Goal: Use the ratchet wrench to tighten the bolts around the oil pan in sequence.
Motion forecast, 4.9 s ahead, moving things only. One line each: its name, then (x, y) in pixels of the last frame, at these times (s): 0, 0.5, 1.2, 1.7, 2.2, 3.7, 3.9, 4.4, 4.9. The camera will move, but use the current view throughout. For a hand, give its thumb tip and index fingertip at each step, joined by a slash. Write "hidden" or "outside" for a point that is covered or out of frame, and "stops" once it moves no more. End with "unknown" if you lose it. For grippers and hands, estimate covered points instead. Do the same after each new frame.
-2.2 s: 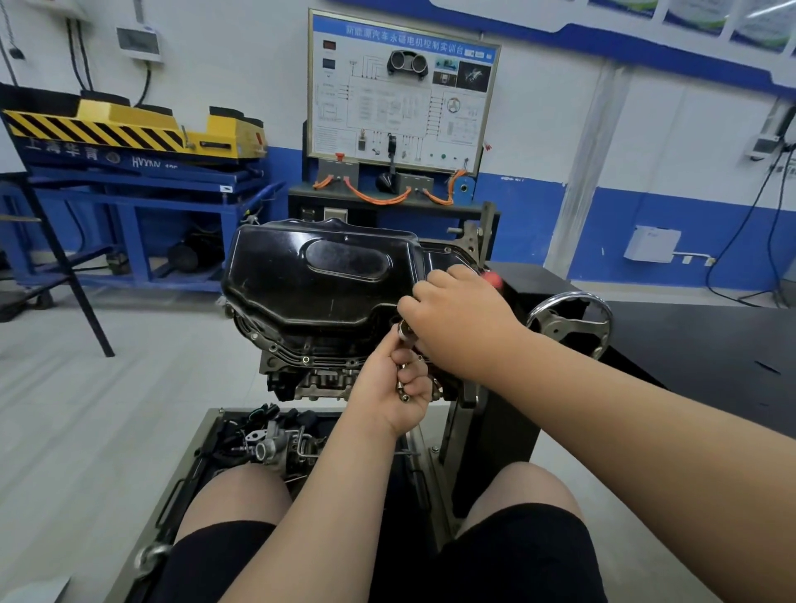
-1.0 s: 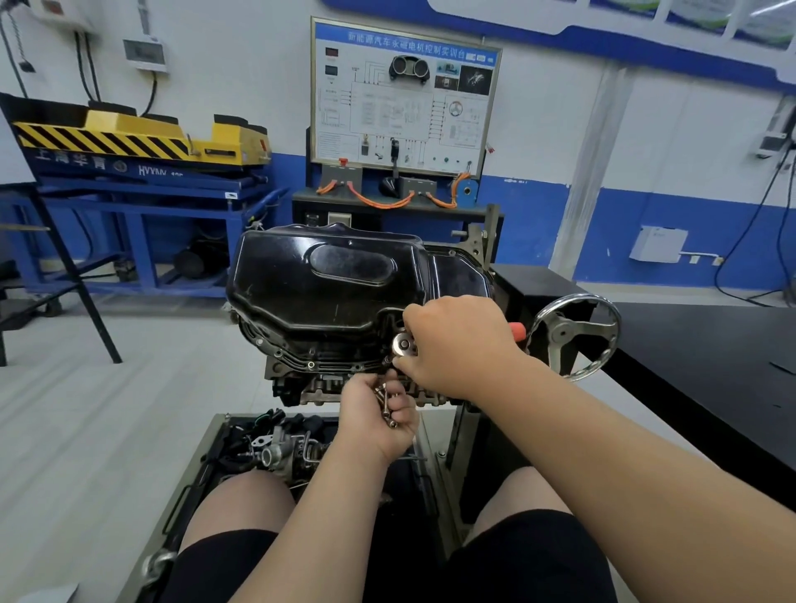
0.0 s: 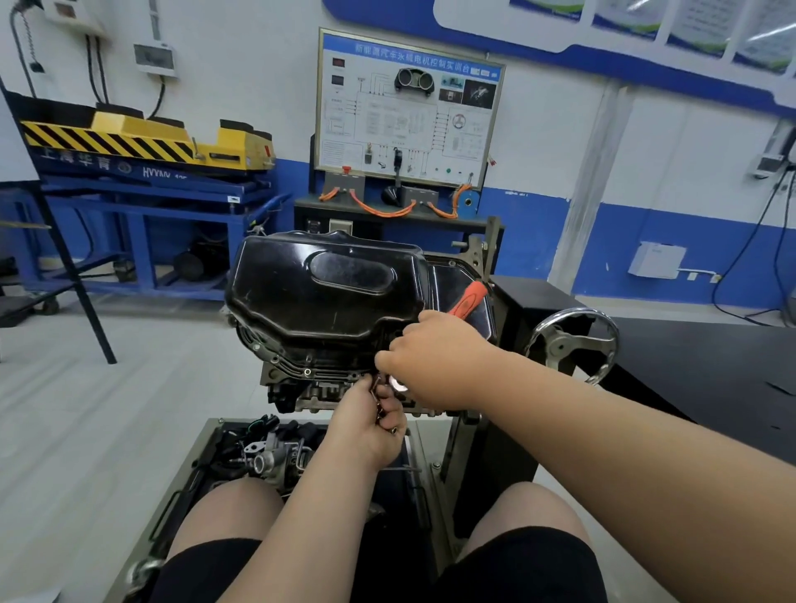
red-handled ratchet wrench: (438, 333) (425, 340) (432, 333) (434, 342) (433, 335) (463, 388) (451, 384) (384, 347) (368, 341)
handful of metal bolts: (383, 415) (381, 425) (368, 438) (369, 465) (363, 454) (362, 427) (358, 424) (348, 421) (345, 420)
left hand: (379, 372)/(389, 379) (382, 386)/(384, 390) (366, 383)/(377, 395) (372, 413)/(370, 421) (360, 393)/(375, 408) (362, 378)/(369, 385) (364, 377)/(365, 384) (359, 369)/(365, 379) (357, 369)/(362, 381)
right hand: (395, 374)/(386, 365) (402, 344)/(407, 334) (410, 336)/(421, 335) (411, 347)/(419, 348) (408, 340)/(419, 346) (399, 392)/(416, 388) (386, 382)/(398, 378) (366, 343)/(370, 332) (358, 331)/(376, 325)

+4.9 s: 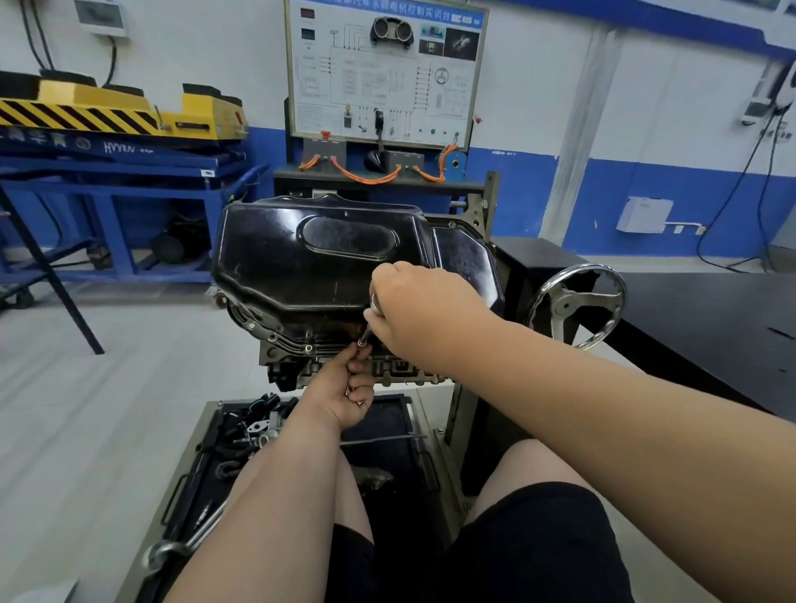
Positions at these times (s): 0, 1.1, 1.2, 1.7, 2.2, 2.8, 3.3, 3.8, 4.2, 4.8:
red-handled ratchet wrench: (374, 311) (360, 345) (360, 345) (379, 364) (399, 384) (402, 376) (433, 379) (375, 401) (409, 388) (370, 323)
handful of metal bolts: (352, 395) (352, 398) (351, 398) (358, 404) (370, 383) (371, 388) (377, 395) (386, 398) (369, 389) (372, 390)
left hand: (359, 343)/(367, 354) (360, 355)/(358, 361) (359, 358)/(355, 363) (361, 357)/(359, 364) (370, 336)/(373, 342) (370, 327)/(370, 343) (375, 329)/(377, 339) (382, 337)/(374, 337) (376, 329)/(376, 335) (378, 329)/(372, 339)
right hand: (363, 301)/(381, 294) (359, 309)/(363, 298) (362, 331)/(348, 302) (367, 327)/(348, 305) (355, 343)/(381, 322) (364, 306)/(403, 319) (376, 315)/(408, 328) (358, 323)/(412, 328) (366, 320)/(411, 321) (360, 323)/(390, 315)

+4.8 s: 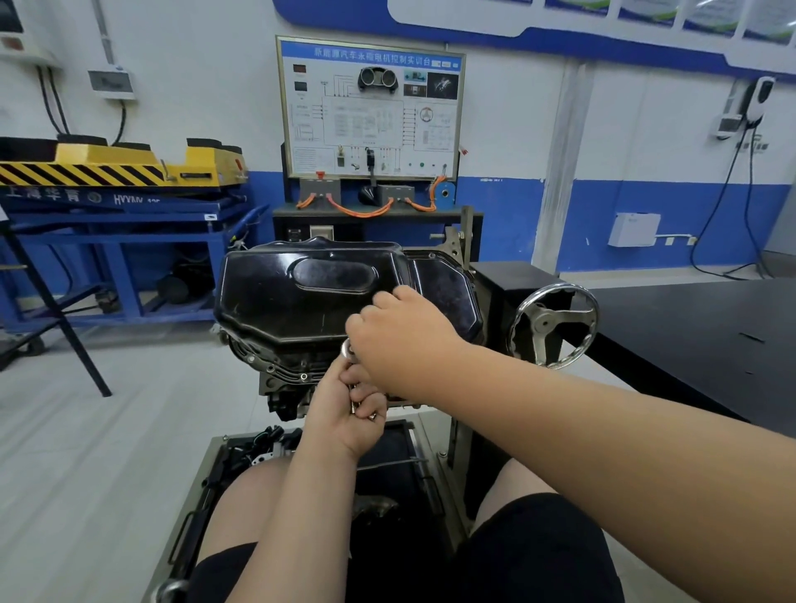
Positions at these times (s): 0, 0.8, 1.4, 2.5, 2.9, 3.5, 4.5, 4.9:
red-handled ratchet wrench: (352, 349) (389, 414) (359, 345) (387, 309) (412, 340) (402, 320) (408, 392) (394, 325)
right hand: (342, 349)/(369, 341) (346, 354)/(394, 353) (350, 345)/(375, 337) (355, 343)/(356, 335) (353, 347)/(355, 341) (359, 342)/(365, 332) (353, 356)/(388, 356) (353, 352)/(364, 349)

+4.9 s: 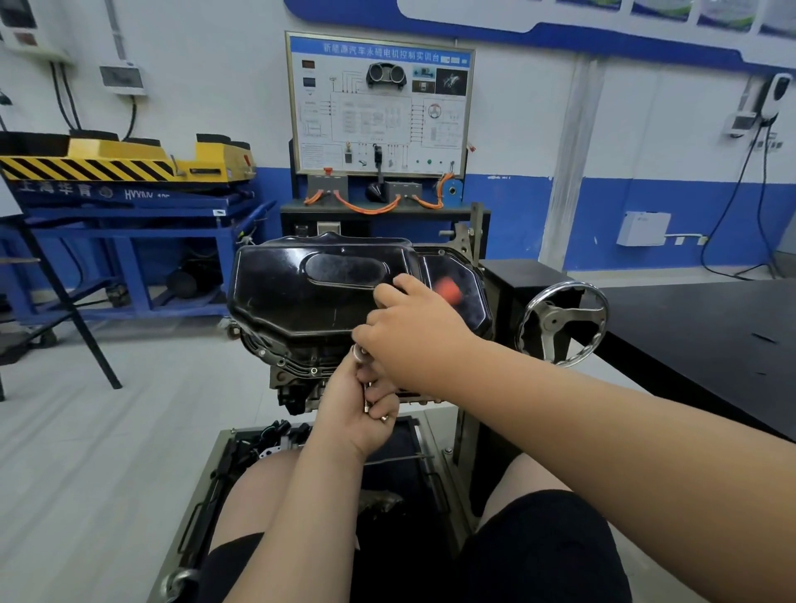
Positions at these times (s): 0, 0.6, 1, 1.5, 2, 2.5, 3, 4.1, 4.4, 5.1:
red-handled ratchet wrench: (405, 320) (396, 398) (382, 408) (386, 398) (375, 338) (422, 322) (385, 295) (401, 399) (419, 327) (367, 347)
right hand: (365, 346)/(375, 344) (361, 345)/(401, 344) (361, 347)/(404, 342) (359, 340)/(399, 337) (362, 342)/(386, 331) (377, 333)/(375, 326) (381, 332)/(366, 327) (361, 344)/(397, 344) (370, 338)/(375, 328) (361, 357)/(383, 338)

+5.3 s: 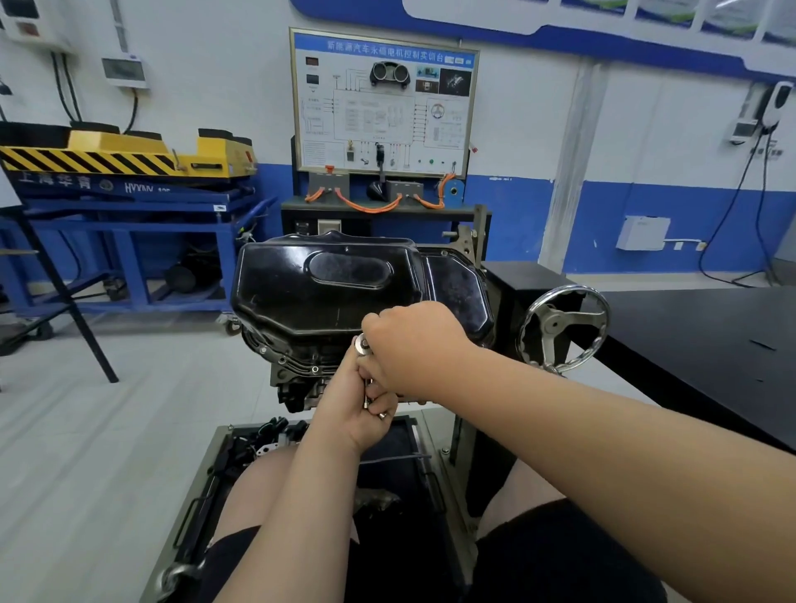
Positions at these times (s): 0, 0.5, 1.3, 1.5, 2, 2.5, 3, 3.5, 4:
red-handled ratchet wrench: (366, 344) (389, 304) (405, 331) (405, 328) (393, 328) (376, 347) (373, 351) (304, 343) (349, 306)
handful of metal bolts: (371, 407) (371, 409) (358, 431) (352, 436) (340, 427) (323, 429) (322, 435) (316, 418) (319, 403)
left hand: (371, 335)/(367, 369) (367, 339)/(368, 362) (355, 389)/(355, 395) (342, 391)/(352, 398) (335, 367)/(353, 367) (321, 370)/(329, 377) (320, 373)/(331, 379) (308, 353)/(315, 367) (312, 341)/(310, 359)
right hand: (360, 352)/(378, 339) (367, 338)/(365, 336) (363, 372)/(362, 358) (358, 375)/(359, 357) (333, 338)/(345, 328) (320, 361)/(333, 351) (320, 367)/(330, 357) (287, 334)/(321, 342) (302, 345)/(307, 324)

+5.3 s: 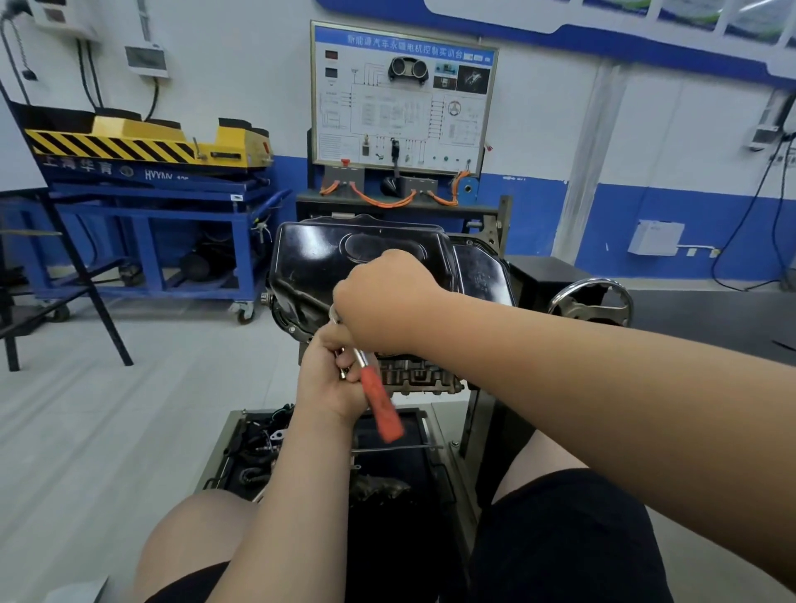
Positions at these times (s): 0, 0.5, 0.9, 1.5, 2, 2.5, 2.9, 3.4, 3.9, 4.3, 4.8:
red-handled ratchet wrench: (367, 373) (381, 368) (365, 372) (399, 290) (385, 276) (367, 265) (391, 282) (384, 281) (375, 266) (384, 275) (373, 277)
handful of metal bolts: (342, 372) (353, 374) (351, 373) (355, 372) (357, 377) (361, 377) (356, 373) (353, 375) (359, 376) (354, 376) (352, 378)
left hand: (355, 331)/(336, 332) (359, 323)/(347, 331) (359, 322)/(348, 330) (354, 309)/(351, 325) (354, 311)/(352, 330) (356, 313)/(358, 333) (354, 309)/(353, 327) (348, 303)/(348, 330) (358, 311)/(358, 327) (354, 310)/(352, 331) (349, 308)/(346, 337)
right hand: (329, 315)/(363, 313) (335, 315)/(374, 315) (340, 311)/(384, 315) (351, 299)/(351, 292) (347, 302)/(345, 295) (356, 298)/(348, 291) (350, 294)/(346, 290) (345, 301)/(342, 296) (358, 294)/(347, 287) (351, 298)/(347, 296) (342, 306)/(338, 300)

